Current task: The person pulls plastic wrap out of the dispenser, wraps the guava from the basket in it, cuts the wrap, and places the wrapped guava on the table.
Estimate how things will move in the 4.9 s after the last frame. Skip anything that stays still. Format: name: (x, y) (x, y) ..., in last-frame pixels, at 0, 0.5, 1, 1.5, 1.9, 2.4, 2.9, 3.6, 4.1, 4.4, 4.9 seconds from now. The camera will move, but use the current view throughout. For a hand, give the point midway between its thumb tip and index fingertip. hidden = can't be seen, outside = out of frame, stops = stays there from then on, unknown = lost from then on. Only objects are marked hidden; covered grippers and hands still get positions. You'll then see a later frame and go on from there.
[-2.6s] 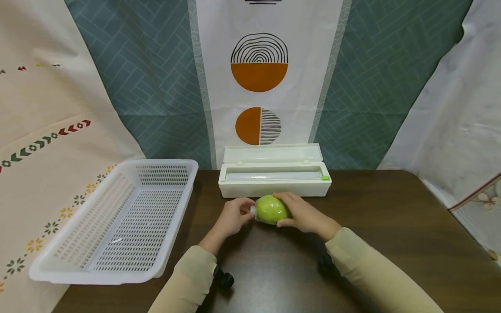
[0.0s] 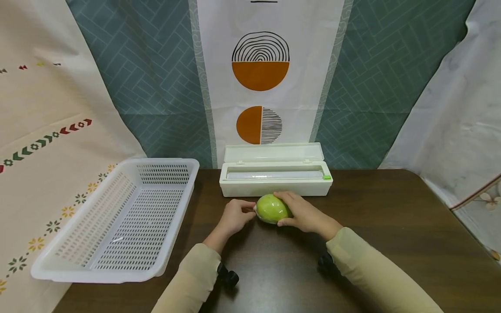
left hand: (255, 210) (254, 212) (254, 209) (255, 210) (254, 210) (254, 209) (254, 206) (262, 205) (263, 206) stops

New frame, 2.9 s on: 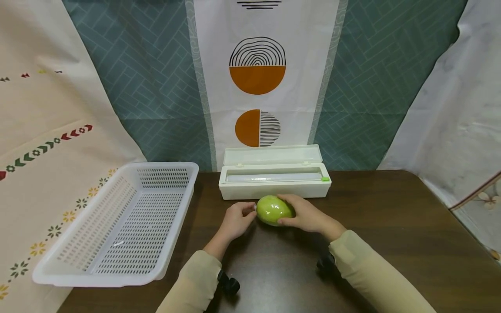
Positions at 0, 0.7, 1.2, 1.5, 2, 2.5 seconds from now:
left hand: (253, 208) (261, 207) (262, 208) (264, 207) (266, 207) (269, 207)
right hand: (276, 208) (281, 212) (283, 216) (285, 218) stops

